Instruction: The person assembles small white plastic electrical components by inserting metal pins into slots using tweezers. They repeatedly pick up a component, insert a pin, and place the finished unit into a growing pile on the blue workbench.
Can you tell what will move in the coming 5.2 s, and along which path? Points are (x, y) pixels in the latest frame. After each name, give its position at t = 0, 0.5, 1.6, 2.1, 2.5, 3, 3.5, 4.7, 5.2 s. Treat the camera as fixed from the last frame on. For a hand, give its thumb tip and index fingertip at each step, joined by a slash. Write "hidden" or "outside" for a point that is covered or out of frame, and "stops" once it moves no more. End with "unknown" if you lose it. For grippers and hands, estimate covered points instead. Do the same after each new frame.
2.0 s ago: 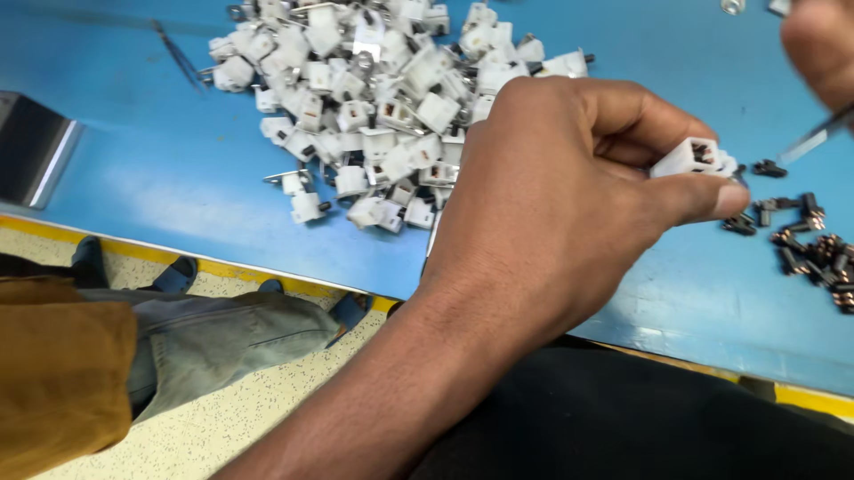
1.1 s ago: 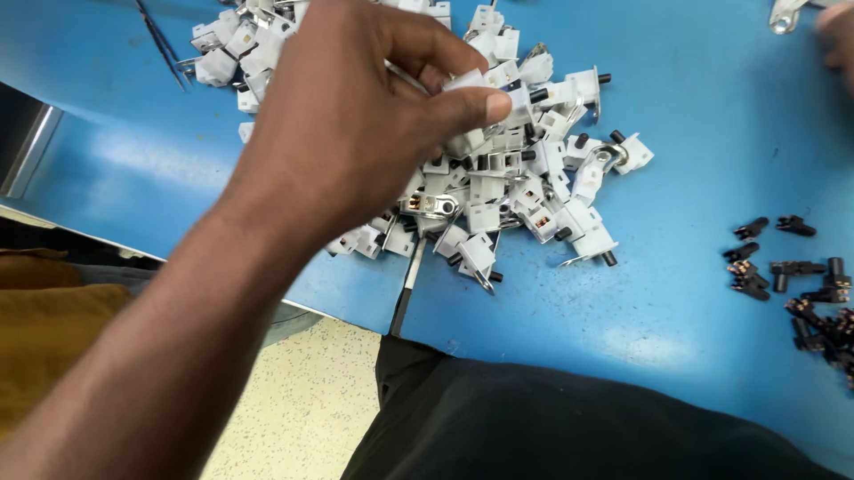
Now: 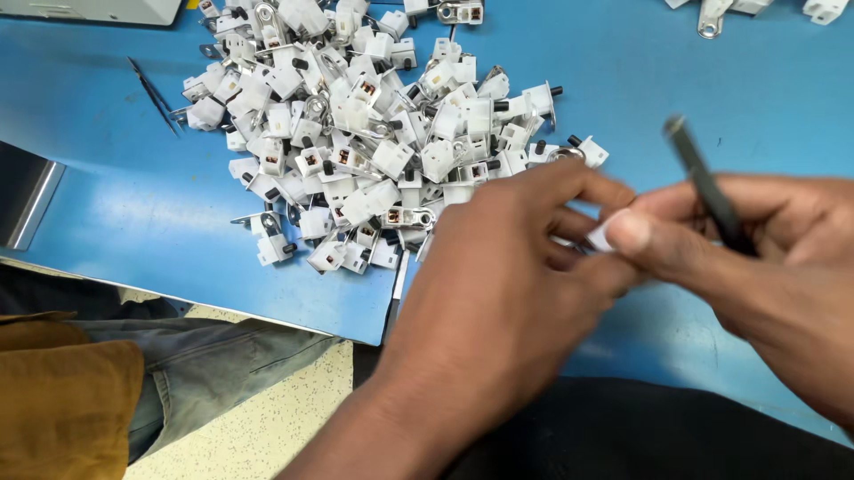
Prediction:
black metal tweezers: (707, 187) (745, 181) (793, 151) (707, 175) (735, 105) (759, 44) (764, 158) (783, 125) (698, 172)
white plastic housing: (604, 236) (632, 240) (647, 210) (647, 218) (375, 80) hidden hidden hidden hidden
white plastic housing: hidden hidden hidden hidden hidden (674, 96) (617, 251) (653, 195) (644, 220)
black pin with copper contacts: (704, 206) (700, 204) (656, 200) hidden hidden hidden hidden hidden hidden
black pin with copper contacts: (738, 204) (738, 204) (738, 204) (738, 204) (738, 204) (738, 204) hidden (672, 169) hidden
left hand: (635, 257)/(623, 232) (675, 269)/(640, 243) (701, 232)/(660, 233) (706, 244)/(664, 257) (427, 75)/(379, 83) (561, 138)/(510, 72) (648, 293)/(621, 264) (696, 225)/(658, 208) (687, 243)/(653, 225)
right hand: (662, 225)/(661, 227) (709, 211)/(693, 192) (759, 119)/(703, 83) (676, 168)/(618, 139) (683, 19)/(673, 19) (679, 116)/(661, 109) (719, 192)/(721, 173) (753, 113)/(708, 77) (685, 134)/(621, 123)

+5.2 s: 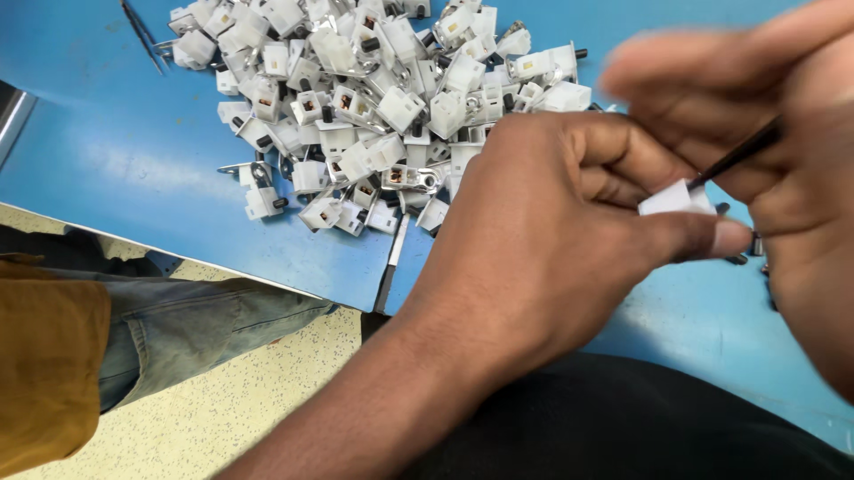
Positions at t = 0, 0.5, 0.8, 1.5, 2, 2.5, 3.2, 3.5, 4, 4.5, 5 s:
black metal tweezers: (741, 153) (779, 175) (792, 183) (815, 197) (812, 193) (806, 184) (781, 143) (791, 81) (806, 157) (817, 215) hidden
white plastic housing: (677, 201) (459, 132) stops
white plastic housing: hidden hidden hidden (630, 241) (659, 211) (659, 164) (684, 189) (624, 132) hidden hidden hidden
white plastic housing: hidden hidden hidden hidden hidden hidden hidden hidden outside (616, 203) (685, 171)
black pin with copper contacts: hidden hidden hidden hidden hidden hidden hidden (756, 238) (756, 238) (756, 238) (757, 136)
left hand: (725, 229)/(686, 208) (443, 32)/(410, 17) (656, 82)/(642, 37) (662, 279)/(651, 224) (709, 255)/(664, 228) (683, 204)/(645, 217) (763, 239)/(671, 246) (697, 157)/(620, 153) (563, 26)/outside (700, 232)/(648, 238) (749, 214)/(698, 211)

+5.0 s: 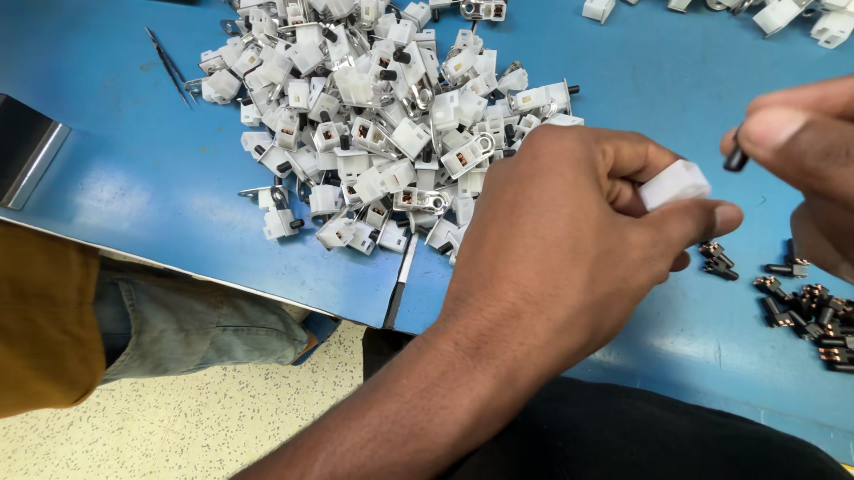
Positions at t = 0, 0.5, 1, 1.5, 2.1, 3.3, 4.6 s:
black metal tweezers: hidden hidden hidden hidden (743, 177) (750, 294) (793, 135)
white plastic housing: (674, 185) (644, 180) (681, 198) (421, 75) hidden hidden hidden
white plastic housing: hidden hidden hidden hidden (641, 238) (635, 241) (681, 226)
black pin with copper contacts: (737, 155) (647, 172) hidden hidden hidden hidden hidden
black pin with copper contacts: hidden hidden hidden (706, 233) (706, 233) (706, 233) (692, 220)
left hand: (734, 221)/(688, 221) (703, 200)/(675, 197) (728, 236)/(690, 231) (461, 93)/(400, 90) (648, 204)/(645, 231) (671, 268)/(647, 249) (715, 266)/(678, 263)
right hand: (717, 171)/(726, 140) (724, 137)/(668, 91) (700, 109)/(637, 107) (624, 8)/(644, 45) (714, 252)/(711, 255) (714, 300)/(719, 269) (832, 102)/(763, 71)

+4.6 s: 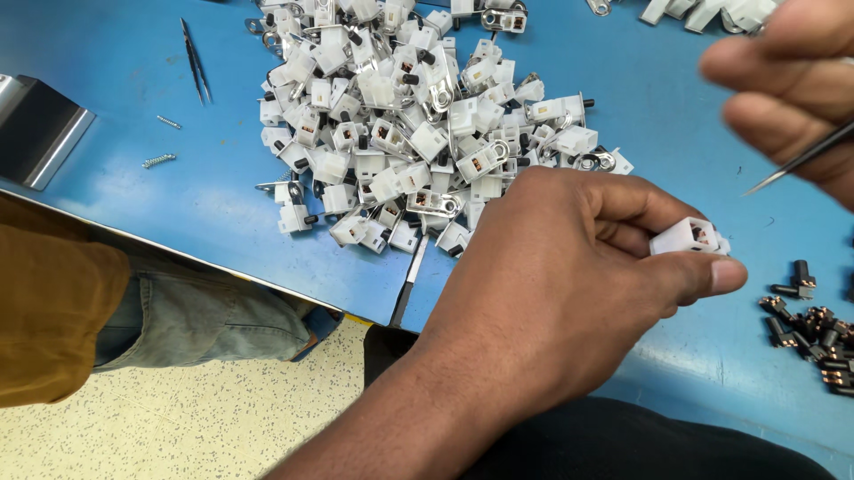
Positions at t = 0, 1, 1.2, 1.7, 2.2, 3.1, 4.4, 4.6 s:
black metal tweezers: (803, 157) hidden hidden (714, 36) (752, 124) hidden (827, 176) (788, 169)
white plastic housing: (689, 239) (420, 36) (424, 39) hidden hidden hidden hidden hidden
white plastic housing: hidden hidden hidden (620, 85) (645, 166) (634, 251) (695, 206) (699, 205)
black pin with copper contacts: hidden (711, 270) (711, 270) (711, 270) (711, 270) (726, 222) (732, 198) hidden
left hand: (721, 279)/(683, 275) (447, 55)/(405, 20) (436, 41)/(391, 27) (647, 203)/(624, 162) (695, 176)/(623, 135) (695, 269)/(674, 254) (783, 224)/(742, 224) (768, 234)/(733, 231)

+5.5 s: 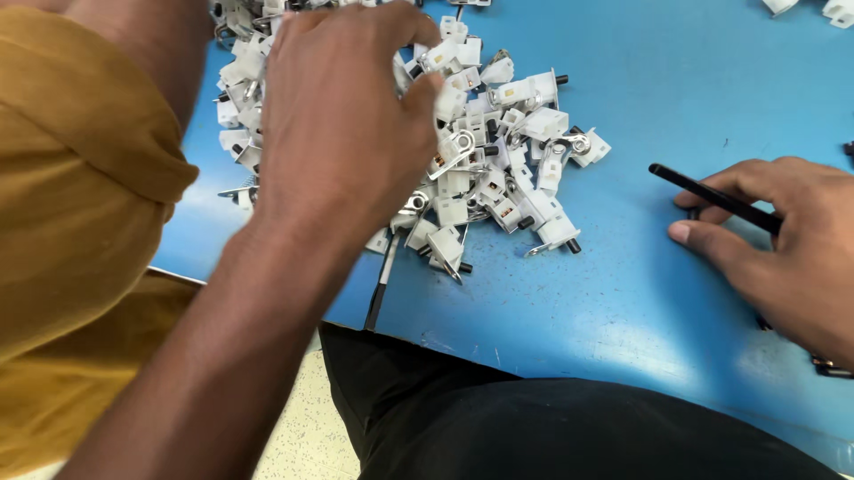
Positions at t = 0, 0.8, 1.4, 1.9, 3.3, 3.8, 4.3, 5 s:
black metal tweezers: (718, 199) (672, 344) (715, 181) (753, 34) (516, 6) (576, 6) (635, 7) (829, 106)
black pin with copper contacts: (693, 213) (643, 371) stops
left hand: (427, 74)/(423, 41) (604, 116)/(596, 74) (580, 96)/(565, 46) (645, 39)/(623, 25) (529, 106)/(513, 69) (519, 84)/(494, 44) (601, 42)/(590, 18) (680, 159)/(699, 100)
right hand: (687, 238)/(701, 211) (653, 381)/(641, 342) (637, 33)/(650, 26) (695, 61)/(731, 67) (531, 23)/(503, 30) (529, 14)/outside (635, 58)/(630, 13) (766, 141)/(760, 125)

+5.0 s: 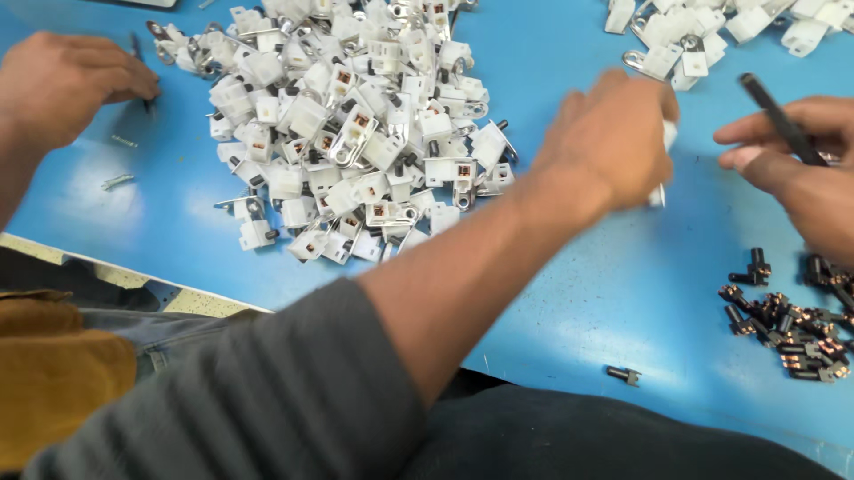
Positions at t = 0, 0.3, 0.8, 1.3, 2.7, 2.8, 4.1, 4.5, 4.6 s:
black metal tweezers: (783, 123) (780, 173) (775, 253) hidden (762, 170) (762, 168) (749, 237) (805, 302) (788, 310)
white plastic housing: hidden hidden (595, 238) (640, 227) (660, 205) (666, 203) hidden hidden hidden
white plastic housing: (669, 133) (676, 162) (676, 162) (676, 162) (676, 162) (676, 162) (667, 272) (626, 254) (622, 249)
white plastic housing: (658, 195) (668, 212) (650, 223) stops
left hand: (651, 170)/(667, 116) (660, 203)/(637, 174) (626, 251)/(609, 202) (700, 265)/(660, 235) (719, 244)/(685, 206) (721, 245)/(686, 204) (680, 310)/(652, 253) (650, 285)/(639, 268) (647, 281)/(634, 264)
right hand: (729, 154)/(723, 139) (783, 203)/(790, 210) (717, 282)/(737, 284) (707, 207)/(691, 207) unknown

